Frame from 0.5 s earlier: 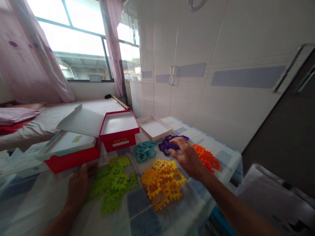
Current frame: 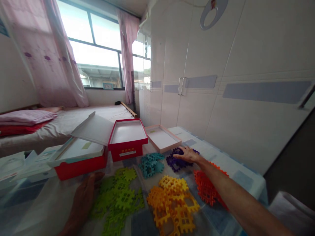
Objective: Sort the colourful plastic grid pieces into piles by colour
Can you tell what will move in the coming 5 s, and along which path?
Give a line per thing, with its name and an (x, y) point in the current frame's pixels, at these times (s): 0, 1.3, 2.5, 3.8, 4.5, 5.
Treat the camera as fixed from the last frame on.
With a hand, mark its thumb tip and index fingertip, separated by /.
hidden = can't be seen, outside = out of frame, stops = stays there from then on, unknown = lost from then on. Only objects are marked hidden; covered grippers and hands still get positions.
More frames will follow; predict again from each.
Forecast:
bunch of purple grid pieces: hidden (182, 147) (165, 141) stops
small bunch of purple grid pieces: hidden (189, 165) hidden (171, 139) hidden hidden
purple square grid piece: hidden (173, 163) (173, 163) (173, 163) (175, 155) (176, 153)

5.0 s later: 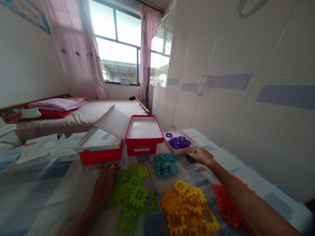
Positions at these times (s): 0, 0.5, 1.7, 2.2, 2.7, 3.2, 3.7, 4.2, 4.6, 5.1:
shallow pale pink box: (178, 140) (178, 140) (182, 135) (201, 140) stops
crimson lid with flower outline: (144, 129) (144, 129) (144, 129) (144, 129) (144, 128) (159, 124) (201, 125) (202, 134) stops
bunch of purple grid pieces: (179, 142) (179, 142) (184, 136) (205, 142) (205, 141) (205, 141) (205, 141) hidden hidden hidden

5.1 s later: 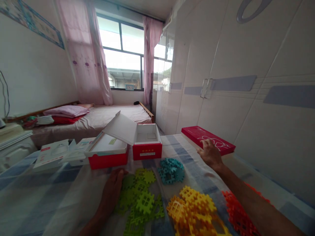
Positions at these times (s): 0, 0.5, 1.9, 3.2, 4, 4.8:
crimson lid with flower outline: (208, 140) (214, 141) stops
red box with hinged lid: (147, 142) (145, 142) (188, 145) (191, 147) stops
bunch of teal grid pieces: (171, 170) (171, 170) (171, 170) (164, 166) (170, 164) (174, 166)
right hand: (198, 148)/(200, 143) (150, 152)/(150, 145) (202, 150)/(202, 148) (161, 169)/(161, 159) (170, 164)/(165, 152) (176, 168)/(168, 153)

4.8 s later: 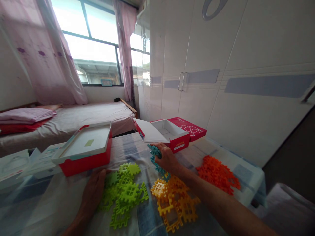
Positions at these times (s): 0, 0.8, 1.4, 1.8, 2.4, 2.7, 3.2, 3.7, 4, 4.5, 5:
bunch of teal grid pieces: (156, 155) (173, 128) (166, 137) (166, 137) (166, 137) (166, 137) (166, 137) hidden hidden hidden hidden
bunch of teal grid pieces: (163, 171) (163, 171) (163, 171) (154, 165) (153, 158) (152, 158) (152, 157) (170, 141) (167, 130) (166, 133) hidden
right hand: (157, 156)/(149, 145) (169, 130)/(169, 125) (161, 177)/(163, 160) (158, 174)/(157, 161) (155, 162)/(153, 152) (155, 164)/(154, 155) (155, 165)/(153, 155) (165, 146)/(169, 135) (165, 124)/(170, 116) (149, 140)/(149, 124) (180, 125)/(185, 122)

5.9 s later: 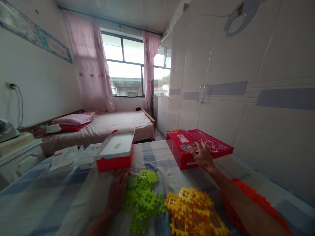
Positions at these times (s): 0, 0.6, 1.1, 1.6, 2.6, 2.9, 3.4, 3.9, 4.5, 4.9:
white-lined lid with green sticker: (116, 144) (116, 144) hidden hidden (164, 162) (164, 162) (164, 162) hidden hidden hidden
open red shoebox: (115, 162) (115, 162) (115, 162) (115, 162) (115, 162) (118, 152) (124, 151) (179, 176) (186, 179) (183, 178)
bunch of orange grid pieces: (251, 206) (251, 206) (251, 206) (251, 206) (251, 206) (251, 206) (241, 201) (237, 193) (239, 190) (244, 182)
left hand: (126, 174)/(129, 175) (104, 160)/(102, 157) unknown
right hand: (191, 148)/(195, 142) (204, 190)/(201, 174) (206, 198)/(202, 185) (207, 198)/(203, 186) (209, 198)/(204, 186) (212, 196)/(208, 183) (237, 195)/(248, 186) (240, 194)/(245, 190) (242, 188)/(242, 184) (240, 172)/(239, 173)

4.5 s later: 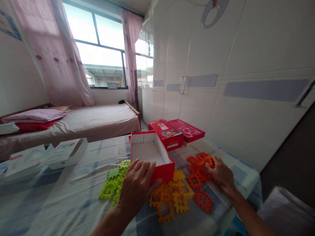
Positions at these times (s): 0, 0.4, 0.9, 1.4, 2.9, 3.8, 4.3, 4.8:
open red shoebox: (151, 157) (151, 157) (152, 157) (153, 155) (147, 158) (167, 169) (166, 168) (157, 159)
bunch of orange grid pieces: (206, 164) (209, 157) (149, 156) stops
bunch of orange grid pieces: hidden (198, 164) (198, 164) (196, 164) (155, 158) stops
small bunch of orange grid pieces: (203, 200) (203, 200) (203, 200) (203, 200) (203, 200) (190, 169) (194, 164) (163, 139)
left hand: (159, 178)/(157, 164) (149, 175)/(145, 177) (150, 175)/(147, 177) (150, 175)/(148, 177) (151, 176)/(149, 177) (150, 178)/(147, 174) (151, 178)/(146, 173) (151, 177)/(147, 177)
right hand: (208, 162)/(209, 160) (207, 150)/(207, 151) (152, 135)/(155, 135) (189, 159)/(195, 153) (170, 146)/(169, 137) (188, 173)/(185, 162) (192, 166)/(192, 160) (157, 140)/(159, 133)

